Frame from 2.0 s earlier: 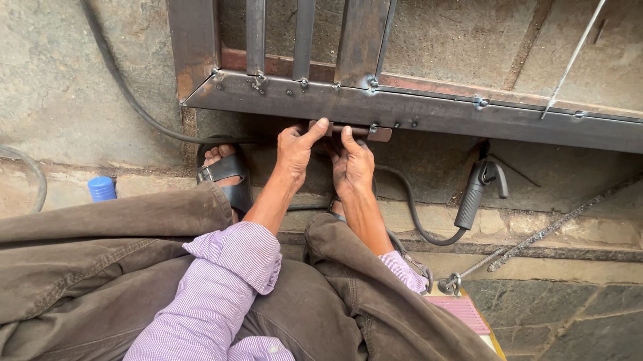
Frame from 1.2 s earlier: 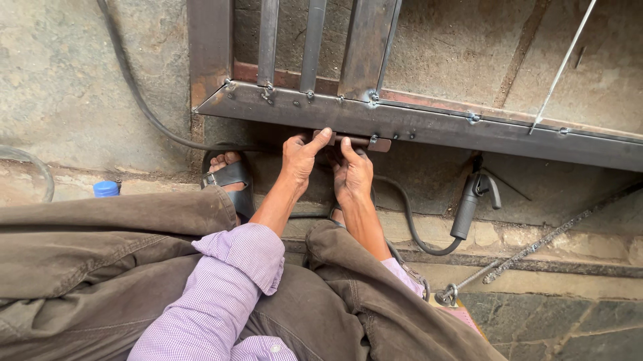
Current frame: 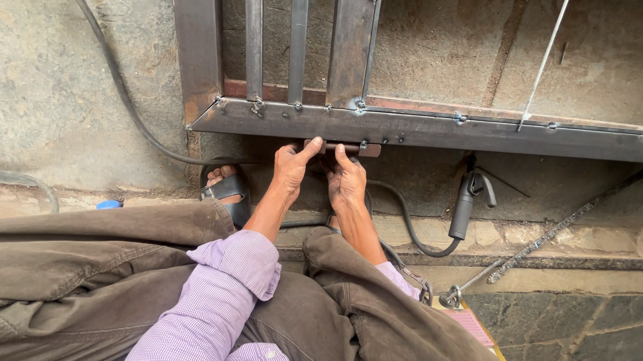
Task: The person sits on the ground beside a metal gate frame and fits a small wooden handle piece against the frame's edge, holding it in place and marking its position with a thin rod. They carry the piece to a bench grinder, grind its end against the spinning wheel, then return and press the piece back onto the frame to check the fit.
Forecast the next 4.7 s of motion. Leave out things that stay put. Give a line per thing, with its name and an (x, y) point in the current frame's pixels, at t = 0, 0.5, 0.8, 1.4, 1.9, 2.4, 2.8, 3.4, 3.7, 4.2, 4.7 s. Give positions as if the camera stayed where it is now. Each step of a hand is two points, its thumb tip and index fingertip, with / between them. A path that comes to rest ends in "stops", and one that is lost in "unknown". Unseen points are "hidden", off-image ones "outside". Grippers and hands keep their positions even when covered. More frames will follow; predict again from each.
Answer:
right hand: (341, 145)/(336, 143) (337, 145)/(333, 143) (336, 145)/(331, 143) (338, 145)/(330, 145) (336, 146)/(330, 143) (336, 143)/(341, 150) (337, 144)/(336, 143) (337, 143)/(335, 144) (336, 143)/(335, 144) (333, 141)/(330, 143) (327, 147)/(324, 145)

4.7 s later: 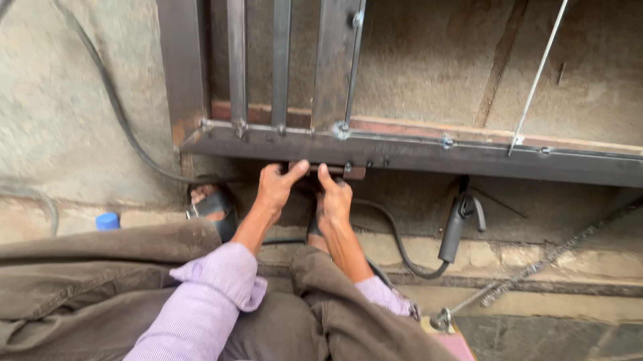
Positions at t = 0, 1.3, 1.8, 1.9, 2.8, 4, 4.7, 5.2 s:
small brown cylindrical handle piece: (318, 168) (314, 176) (315, 173) (315, 173) (318, 173) (317, 174) (309, 170) (299, 185)
left hand: (305, 164)/(304, 167) (299, 173)/(299, 174) (301, 172)/(299, 176) (301, 172)/(299, 174) (302, 168)/(304, 170) (303, 170)/(302, 173) (295, 167)/(292, 172) (278, 186)/(284, 179)
right hand: (321, 167)/(319, 164) (322, 175)/(316, 174) (319, 170)/(316, 171) (319, 172)/(316, 171) (323, 173)/(317, 170) (322, 173)/(319, 170) (314, 165)/(312, 161) (297, 180)/(299, 170)

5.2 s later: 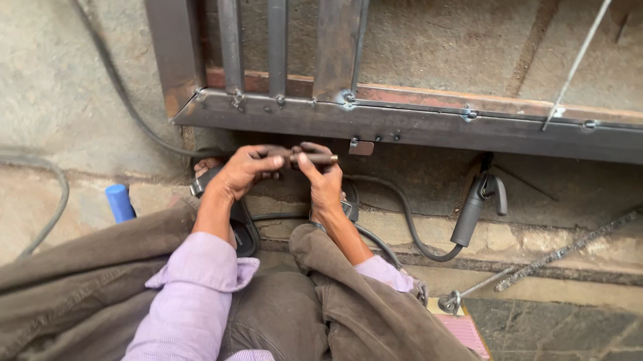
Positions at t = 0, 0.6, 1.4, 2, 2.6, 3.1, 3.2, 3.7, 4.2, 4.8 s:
small brown cylindrical handle piece: (303, 158) (369, 176) (398, 186) (381, 194) (365, 188) (347, 182) (338, 177) (316, 146) stops
left hand: (281, 159)/(289, 152) (343, 183)/(355, 171) (374, 192)/(385, 168) (363, 205)/(376, 172) (354, 176)/(356, 169) (337, 180)/(336, 170) (325, 175)/(326, 167) (305, 153)/(302, 139) (303, 142)/(301, 131) (302, 137)/(296, 133)
right hand: (300, 154)/(304, 142) (384, 182)/(384, 157) (408, 201)/(421, 186) (394, 212)/(395, 216) (379, 207)/(395, 187) (381, 177)/(372, 185) (374, 176)/(365, 179) (331, 143)/(325, 132) (335, 138)/(329, 135) (339, 137)/(333, 136)

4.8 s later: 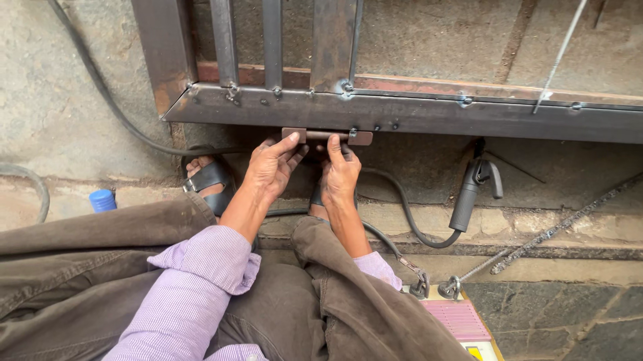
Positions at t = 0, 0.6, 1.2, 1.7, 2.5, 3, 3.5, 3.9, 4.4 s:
small brown cylindrical handle piece: (315, 135) (317, 136) (320, 137) (322, 137) (377, 115) hidden hidden hidden hidden
left hand: (297, 130)/(290, 127) (298, 132)/(295, 130) (306, 133)/(307, 135) (308, 133)/(305, 141) (355, 167)/(363, 157) unknown
right hand: (335, 128)/(328, 128) (332, 131)/(326, 127) (330, 130)/(322, 132) (329, 131)/(320, 135) (388, 107)/(369, 95) unknown

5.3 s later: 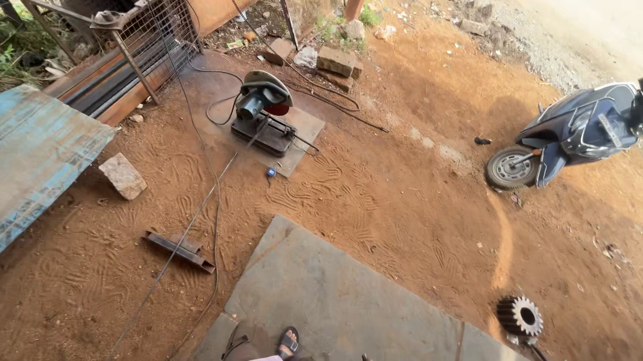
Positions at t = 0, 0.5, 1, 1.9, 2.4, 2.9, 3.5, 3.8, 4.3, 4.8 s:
small brown cylindrical handle piece: hidden (362, 174) (343, 126) (288, 131) stops
chop saw with red wheel and rusty guard: (263, 103) (263, 103) (263, 103) (246, 107) (245, 108) (247, 109) (252, 105) stops
left hand: (196, 327)/(194, 331) (237, 214)/(235, 217) (279, 92)/(277, 101) (251, 104)/(239, 111) (251, 105)/(239, 114) (253, 106)/(241, 116) (258, 102)/(252, 113) (259, 103)/(252, 113) (261, 100)/(254, 112) (261, 102)/(255, 109)
right hand: (369, 307)/(357, 317) (364, 164)/(355, 174) (339, 120)/(337, 129) (287, 127)/(287, 134) (282, 130)/(282, 137) (281, 135)/(282, 134) stops

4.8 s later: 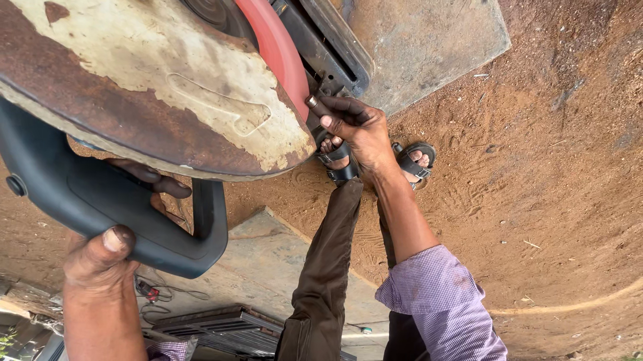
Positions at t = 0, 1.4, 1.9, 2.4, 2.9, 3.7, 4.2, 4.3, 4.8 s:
chop saw with red wheel and rusty guard: (156, 92) (170, 121) (172, 119) (173, 121) (174, 122) (175, 123) (174, 122) (176, 126) (175, 131)
left hand: (127, 233)/(137, 173) (132, 241)/(143, 180) (133, 241)/(144, 180) (136, 242)/(148, 182) (137, 240)/(147, 181) (140, 237)/(151, 179) (130, 239)/(141, 182) (128, 240)/(143, 186) (136, 248)/(147, 188)
right hand: (322, 121)/(322, 101) (327, 129)/(329, 101) (331, 127)/(331, 104) (335, 122)/(330, 106) (324, 131)/(330, 107) (326, 128)/(329, 113) (333, 123)/(334, 109) (330, 128)/(332, 108) (324, 134)/(326, 112)

